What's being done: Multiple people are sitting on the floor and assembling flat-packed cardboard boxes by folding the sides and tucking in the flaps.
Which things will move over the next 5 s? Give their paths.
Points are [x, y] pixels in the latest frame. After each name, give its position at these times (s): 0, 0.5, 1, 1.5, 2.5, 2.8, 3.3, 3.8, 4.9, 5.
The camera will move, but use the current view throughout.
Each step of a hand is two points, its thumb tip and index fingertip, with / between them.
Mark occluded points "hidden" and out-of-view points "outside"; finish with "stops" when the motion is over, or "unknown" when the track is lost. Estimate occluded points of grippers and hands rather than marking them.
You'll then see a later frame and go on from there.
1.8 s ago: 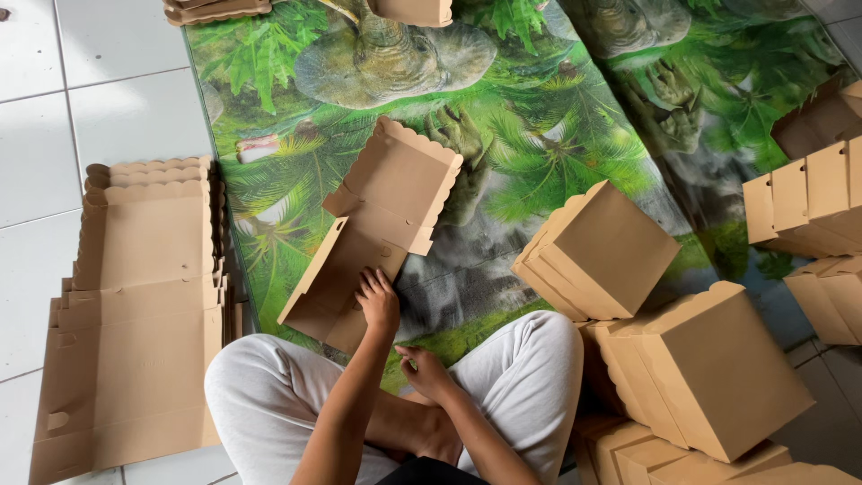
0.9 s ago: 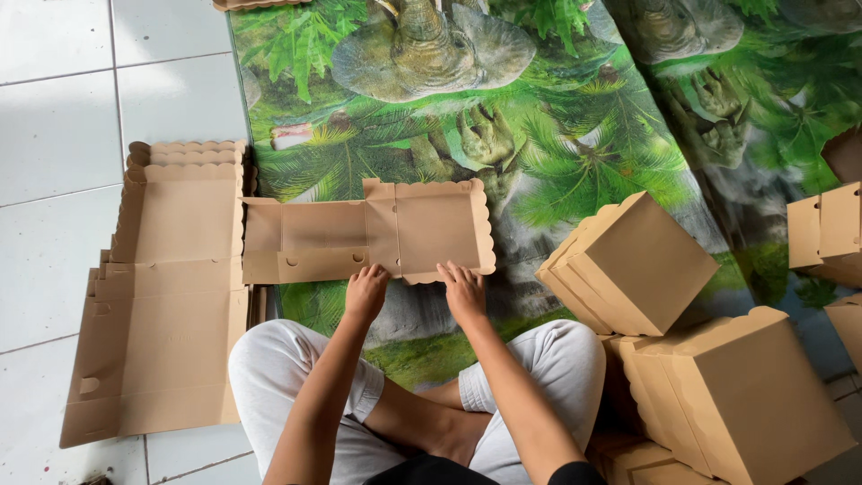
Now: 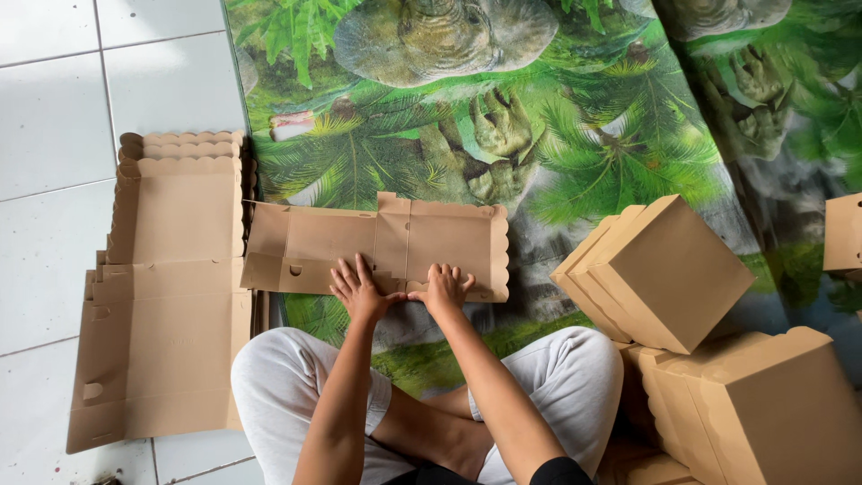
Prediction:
brown cardboard box with scalloped lid: [379, 251] [381, 249] [378, 249] [385, 236] [419, 218] stops
left hand: [406, 297]/[356, 254] [410, 294]/[355, 252] [406, 294]/[350, 259] [408, 324]/[377, 297] [434, 330]/[388, 276] [434, 333]/[388, 276] [436, 330]/[388, 275] [434, 341]/[387, 276] [432, 346]/[390, 277] [429, 346]/[393, 279]
right hand: [412, 294]/[431, 280] [476, 298]/[506, 264] [491, 295]/[508, 282] [440, 339]/[447, 344] [443, 285]/[447, 258] [445, 292]/[450, 264] [459, 343]/[464, 316] [467, 337]/[467, 329] [448, 248]/[463, 230] [460, 274]/[462, 248]

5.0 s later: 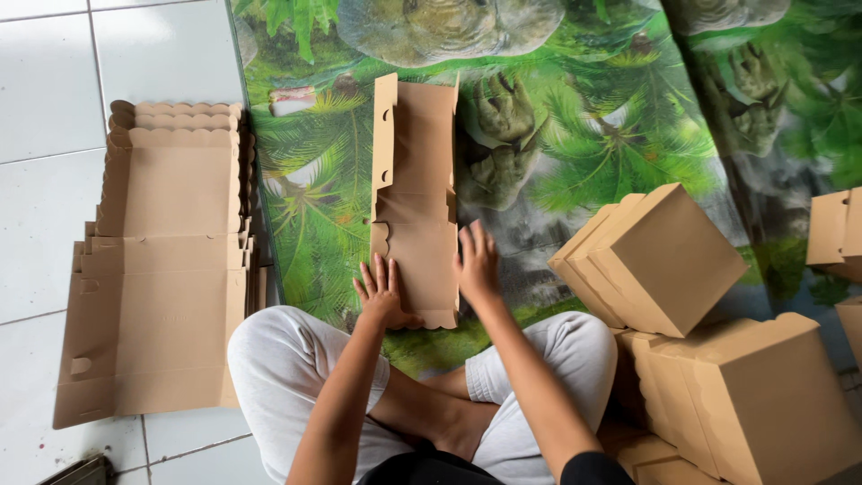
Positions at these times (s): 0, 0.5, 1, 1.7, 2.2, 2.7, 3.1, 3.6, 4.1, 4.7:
brown cardboard box with scalloped lid: [419, 202] [416, 210] [418, 202] [420, 198] [419, 195] [422, 202] [409, 222] [401, 226] [417, 229] [446, 233]
left hand: [426, 328]/[391, 260] [369, 306]/[367, 293] [376, 292]/[369, 284] [376, 291]/[366, 292] [382, 288]/[369, 290] [407, 307]/[380, 280] [429, 305]/[424, 277] [317, 252]/[320, 242] [411, 309]/[391, 281] [390, 314]/[386, 306]
right hand: [459, 257]/[462, 230] [444, 330]/[444, 312] [427, 312]/[442, 303] [442, 311]/[457, 311] [410, 303]/[427, 292] [451, 309]/[461, 297] [406, 367]/[405, 347] [502, 316]/[515, 279] [429, 355]/[430, 350] [466, 332]/[489, 301]

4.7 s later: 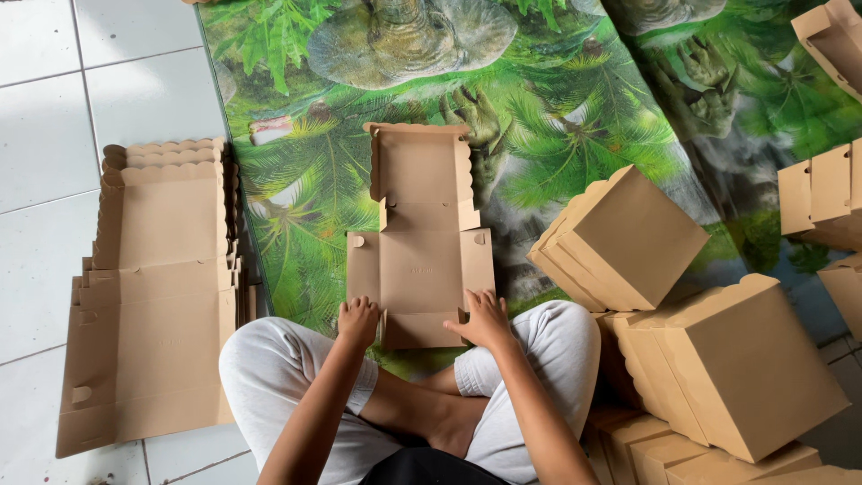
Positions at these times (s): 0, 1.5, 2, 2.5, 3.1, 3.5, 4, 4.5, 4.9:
brown cardboard box with scalloped lid: [420, 233] [419, 218] [398, 233] [397, 234] [396, 232] [396, 230] [398, 231] [396, 231] [410, 236]
left hand: [377, 319]/[372, 312] [376, 295]/[368, 284] [434, 351]/[413, 320] [437, 334]/[434, 325] [431, 323]/[429, 324] [428, 316]/[428, 317] [431, 320]/[429, 319] [432, 316]/[428, 319] [375, 304]/[375, 290]
right hand: [445, 322]/[466, 292] [473, 288]/[493, 266] [422, 320]/[442, 304] [433, 322]/[433, 326] [437, 316]/[438, 322] [436, 317]/[437, 321] [438, 321]/[438, 322] [430, 320]/[437, 321] [462, 320]/[465, 328]

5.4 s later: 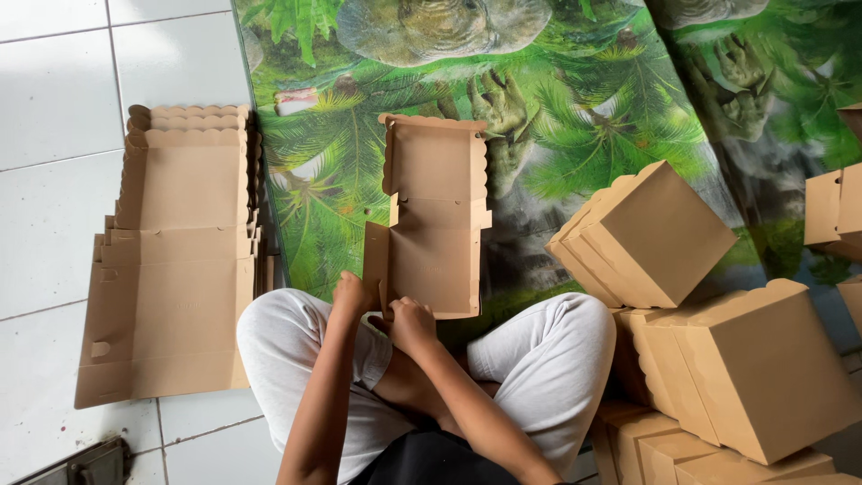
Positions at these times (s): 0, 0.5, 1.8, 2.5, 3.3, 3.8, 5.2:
brown cardboard box with scalloped lid: [431, 218] [435, 217] [433, 214] [430, 221] [430, 213] [431, 218] [436, 240]
left hand: [364, 288]/[352, 279] [392, 298]/[378, 301] [399, 292]/[385, 296] [384, 300]/[374, 291] [404, 210]/[389, 212] [403, 228]/[384, 225] [393, 243]/[390, 240]
right hand: [389, 321]/[391, 307] [393, 302]/[395, 298] [390, 299]/[392, 291] [437, 285]/[434, 274] [487, 219]/[477, 230] [480, 233]/[484, 224] [470, 235]/[475, 255]

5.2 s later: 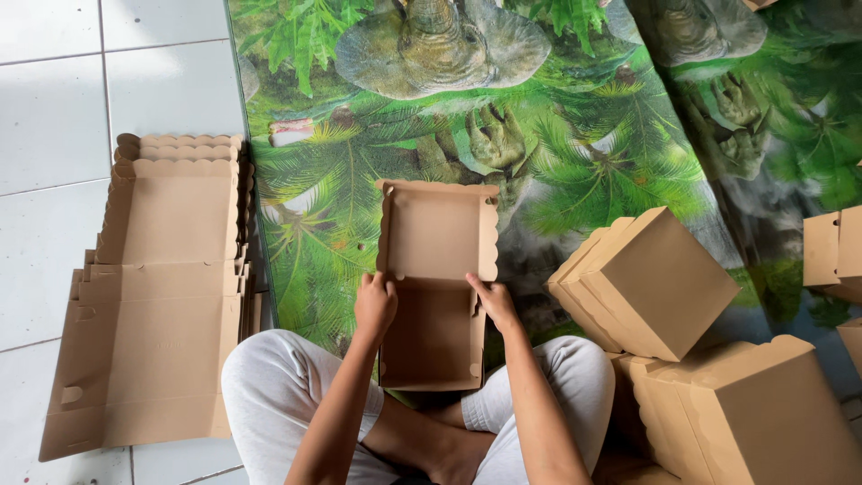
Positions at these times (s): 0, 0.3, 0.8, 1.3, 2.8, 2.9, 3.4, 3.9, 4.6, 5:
left hand: [389, 283]/[386, 279] [391, 299]/[391, 284] [414, 285]/[395, 270] [462, 310]/[457, 308] [454, 313]/[452, 323] [453, 318]/[453, 319] [463, 322]/[456, 321] [458, 317]/[453, 321] [387, 307]/[374, 296] [388, 308]/[386, 303]
right hand: [469, 276]/[473, 296] [472, 286]/[474, 287] [458, 293]/[463, 310] [452, 303]/[453, 304] [459, 324]/[458, 326] [459, 325]/[458, 326] [467, 326]/[466, 333] [462, 318]/[466, 322] [472, 298]/[478, 301] [387, 296]/[396, 296]

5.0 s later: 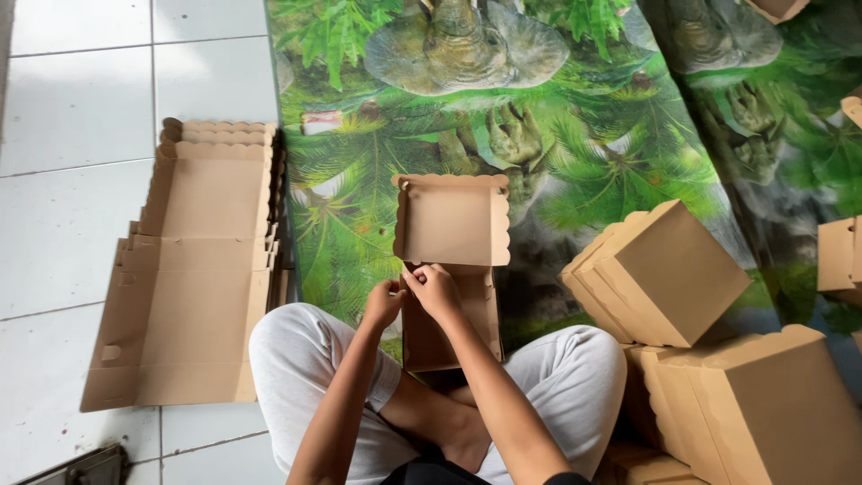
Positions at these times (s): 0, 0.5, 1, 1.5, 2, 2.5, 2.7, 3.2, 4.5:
brown cardboard box with scalloped lid: [451, 268] [452, 269] [452, 270] [450, 272] [451, 273] [446, 273] [447, 274] [449, 272] [453, 347]
left hand: [406, 291]/[403, 287] [409, 285]/[403, 288] [408, 284]/[402, 292] [405, 286]/[403, 292] [405, 288]/[401, 293] [403, 283]/[399, 280] [405, 285]/[403, 289] [413, 292]/[405, 284] [413, 301]/[412, 312]
right hand: [407, 275]/[415, 276] [413, 282]/[413, 280] [407, 286]/[407, 284] [405, 288]/[406, 283] [411, 288]/[413, 284] [412, 287]/[411, 288] [412, 292]/[416, 291] [434, 286]/[429, 279] [532, 247]/[532, 243]

